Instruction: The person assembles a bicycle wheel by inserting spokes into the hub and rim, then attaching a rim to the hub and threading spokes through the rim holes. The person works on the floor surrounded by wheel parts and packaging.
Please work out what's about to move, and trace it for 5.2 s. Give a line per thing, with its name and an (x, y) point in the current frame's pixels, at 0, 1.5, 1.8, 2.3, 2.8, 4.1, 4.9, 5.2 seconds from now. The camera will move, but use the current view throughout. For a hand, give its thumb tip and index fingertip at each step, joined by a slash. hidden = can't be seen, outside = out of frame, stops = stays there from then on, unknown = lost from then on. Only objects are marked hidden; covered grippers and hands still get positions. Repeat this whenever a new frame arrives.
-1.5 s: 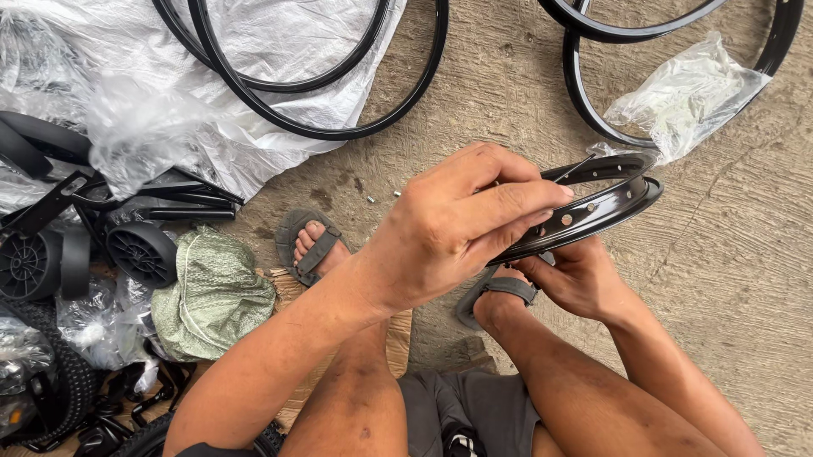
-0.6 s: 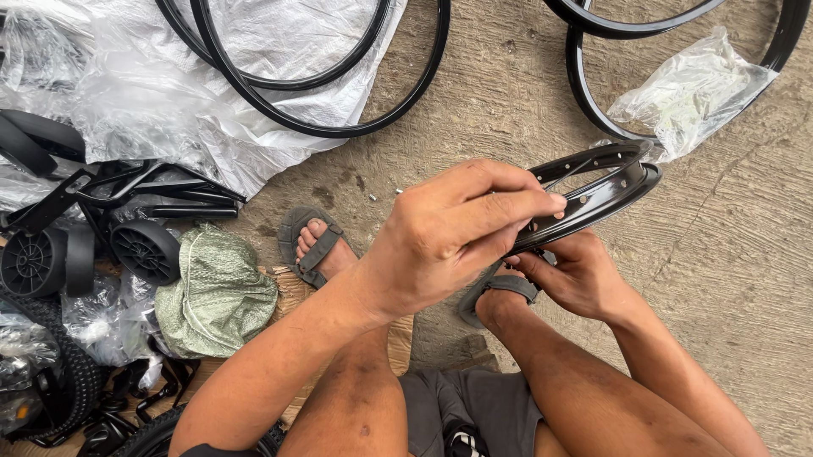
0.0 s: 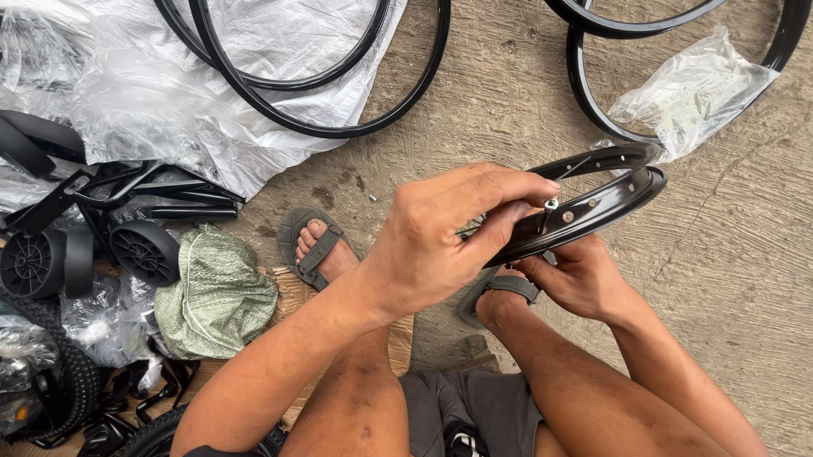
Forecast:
black wheel rim with hub and spokes: (549, 211) (520, 226) (521, 228) (516, 232) (517, 240) (517, 237) (526, 152) (519, 147)
small silver spoke nipple: (551, 203) (563, 247) (571, 253) (566, 264) (590, 288) (577, 276) (434, 130) (423, 121)
left hand: (534, 215)/(550, 184) (559, 272)/(559, 218) (564, 271)/(566, 215) (574, 278)/(583, 256) (576, 313)/(588, 270) (580, 296)/(609, 265) (471, 259)/(468, 218) (474, 247)/(471, 211)
right hand: (519, 262)/(514, 250) (512, 272)/(513, 251) (508, 272)/(508, 254) (507, 267)/(510, 252) (507, 287)/(499, 266) (508, 272)/(503, 263) (513, 212)/(498, 210) (506, 200)/(491, 199)

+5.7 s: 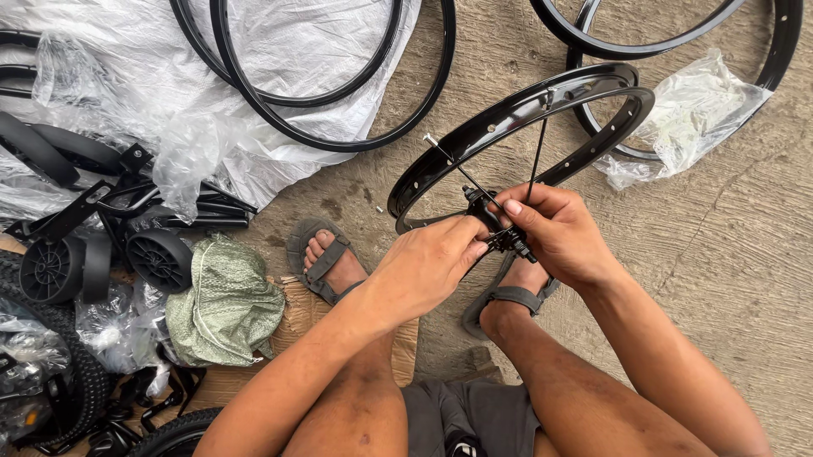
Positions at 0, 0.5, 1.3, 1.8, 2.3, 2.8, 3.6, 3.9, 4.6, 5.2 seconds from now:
black wheel rim with hub and spokes: (518, 163) (509, 166) (478, 187) (476, 228) (466, 253) (466, 251) (467, 250) (464, 249) (467, 247) (469, 243)
small silver spoke nipple: (429, 138) (411, 169) (386, 192) (446, 132) hidden hidden (465, 106) (446, 115) stops
left hand: (482, 250)/(477, 233) (480, 264)/(476, 250) (362, 226)/(358, 209) (402, 240)/(399, 201) (391, 223)/(405, 197) (393, 216)/(408, 190) (381, 214)/(408, 186) (383, 219)/(409, 194) (371, 218)/(403, 196) (368, 214)/(400, 192)
right hand: (511, 206)/(497, 204) (512, 221)/(524, 194) (469, 261)/(479, 251) (490, 252)/(492, 241) (449, 266)/(444, 256) (459, 241)/(452, 224) (439, 246)/(443, 217) (450, 232)/(460, 213) (432, 246)/(445, 219) (427, 242)/(443, 213)

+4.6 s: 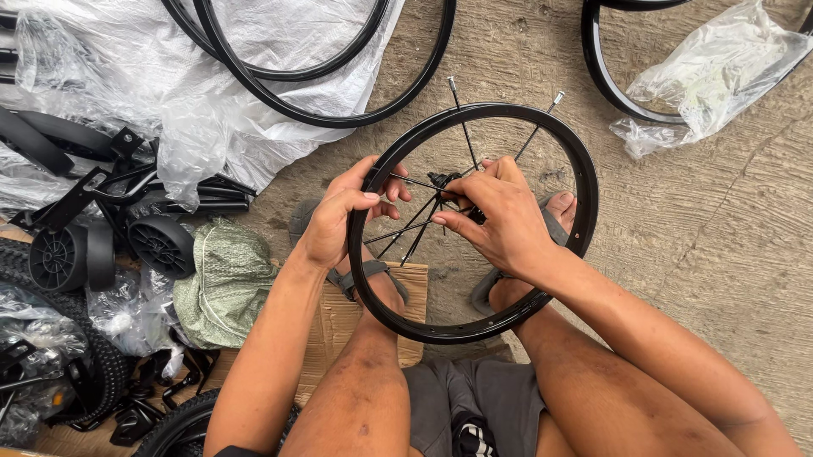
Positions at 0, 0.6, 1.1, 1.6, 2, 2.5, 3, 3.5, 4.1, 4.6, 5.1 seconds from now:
black wheel rim with hub and spokes: (473, 223) (475, 219) (475, 219) (475, 219) (475, 219) (473, 221) (455, 239) (455, 247) (458, 237) (452, 239) (449, 239)
small silver spoke nipple: (451, 83) (452, 77) (448, 71) (454, 83) (457, 78) (469, 92) (450, 98) (485, 95) (523, 91) (516, 93) (510, 95)
small silver spoke nipple: (405, 180) (405, 180) (405, 180) (405, 180) (405, 180) (405, 180) (405, 180) (405, 180) (411, 172) (419, 164) (471, 198)
left hand: (370, 197)/(403, 172) (367, 192)/(401, 167) (368, 192)/(403, 167) (367, 194)/(402, 168) (369, 192)/(404, 167) (367, 192)/(408, 166) (387, 187)/(417, 182) (440, 194)/(437, 188) (384, 186)/(389, 173) (402, 176)/(406, 161) (464, 206)/(472, 182)
right hand: (435, 224)/(449, 195) (430, 220)/(447, 188) (437, 207)/(455, 183) (430, 229)/(443, 192) (432, 225)/(448, 192) (429, 238)/(427, 191) (430, 250)/(431, 221) (461, 270)/(459, 263) (471, 270)/(474, 267) (471, 274)/(463, 264) (460, 283)/(454, 271)

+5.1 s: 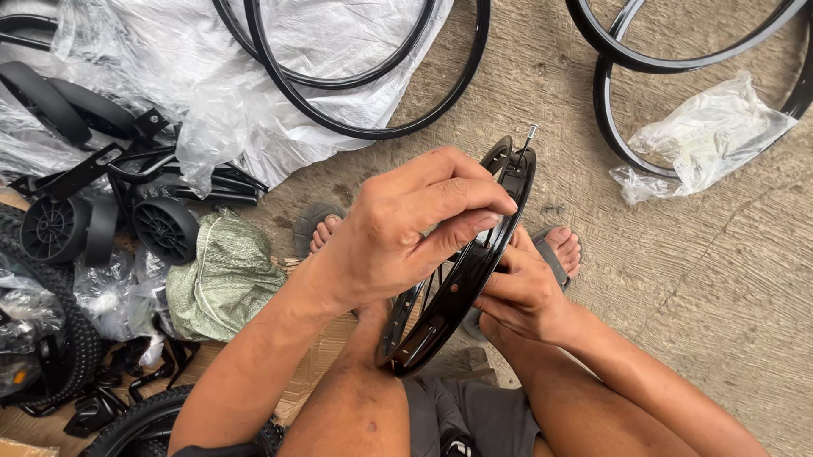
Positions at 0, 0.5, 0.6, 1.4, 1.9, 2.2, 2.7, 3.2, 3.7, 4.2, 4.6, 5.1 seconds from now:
black wheel rim with hub and spokes: (457, 256) (458, 257) (457, 257) (455, 259) (454, 259) (453, 258) (455, 257) (458, 257) (457, 256) (480, 257) (520, 246) (526, 239)
small silver spoke nipple: (531, 131) (531, 132) (530, 132) (527, 131) (523, 133) (523, 133) (524, 133) (530, 136) (529, 136) (584, 132) (645, 138) (661, 145)
small silver spoke nipple: (497, 217) (503, 229) (501, 229) (488, 219) (480, 222) (481, 223) (479, 221) (489, 226) (484, 226) (600, 197) (698, 183) (708, 174)
left hand: (491, 223)/(503, 202) (492, 231)/(505, 207) (499, 234)/(506, 209) (500, 249)/(500, 149) (495, 236)/(492, 141) (498, 253)/(498, 147) (488, 220)/(488, 133) (484, 239)/(487, 142) (500, 253)/(490, 134) (386, 195)/(385, 176) (410, 252)/(407, 236) (406, 229)/(405, 222)
right hand: (463, 300)/(460, 287) (462, 299)/(457, 284) (460, 300)/(457, 285) (458, 302)/(451, 283) (465, 304)/(457, 287) (456, 302)/(449, 285) (461, 303)/(454, 287) (461, 305)/(454, 285) (458, 304)/(452, 287) (499, 294)/(502, 288) (536, 271)/(543, 274) (545, 258)/(550, 259)

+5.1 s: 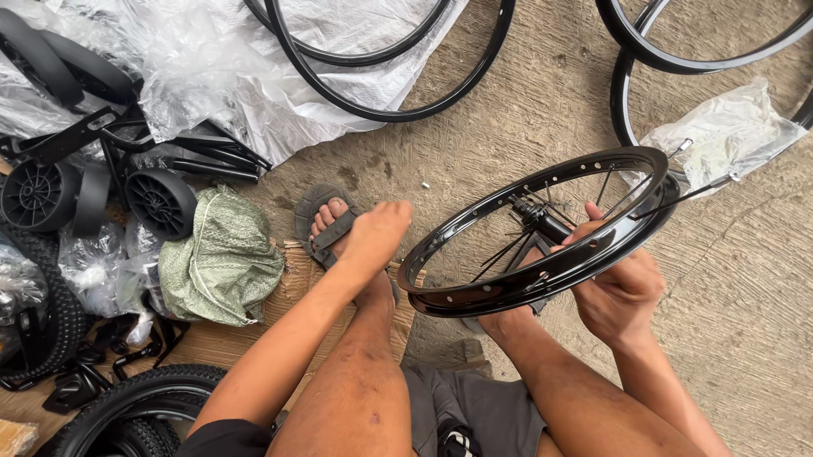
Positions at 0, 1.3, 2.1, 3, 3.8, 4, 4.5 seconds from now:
small silver spoke nipple: (685, 145) (677, 144) (674, 144) (673, 146) (671, 146) (668, 142) (675, 155)
small silver spoke nipple: (733, 176) (692, 183) (685, 185) (673, 176) (667, 175) (657, 169) (675, 184)
small silver spoke nipple: hidden (511, 294) (501, 296) (506, 278) (507, 274) stops
left hand: (410, 216)/(409, 209) (503, 318)/(505, 290) (529, 313)/(516, 276) (478, 283)/(503, 260) (491, 272)/(511, 246) (487, 283)/(514, 260) (489, 296)/(484, 214)
right hand: (555, 252)/(561, 253) (545, 260)/(546, 258) (542, 262)/(545, 257) (536, 260)/(543, 252) (531, 260)/(541, 251) stops

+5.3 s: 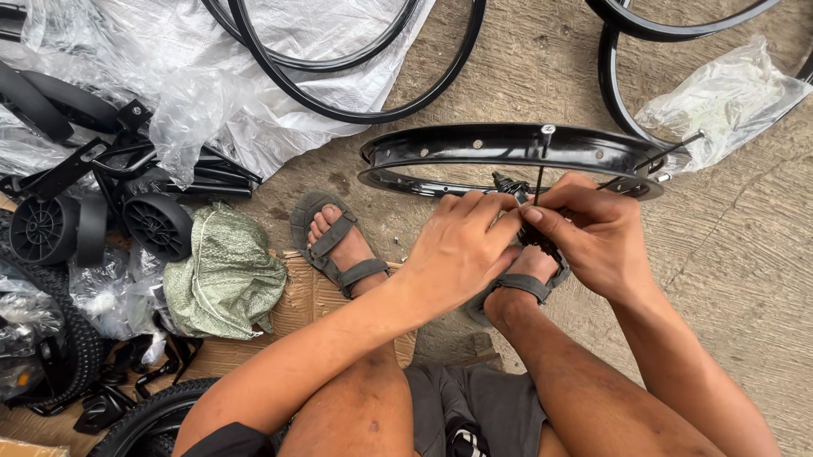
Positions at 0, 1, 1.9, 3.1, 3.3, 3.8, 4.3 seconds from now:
black wheel rim with hub and spokes: (511, 171) (522, 158) (494, 177) (448, 222) stops
small silver spoke nipple: (547, 131) (580, 107) (506, 147) (482, 128) stops
left hand: (512, 254)/(520, 213) (511, 249)/(520, 229) (454, 262)/(466, 248) (439, 244)/(429, 247) (436, 242)/(423, 246) stops
right hand: (529, 211)/(531, 209) (538, 205)/(537, 208) (590, 225)/(627, 161) (535, 180)/(539, 151) (537, 181)/(546, 148) stops

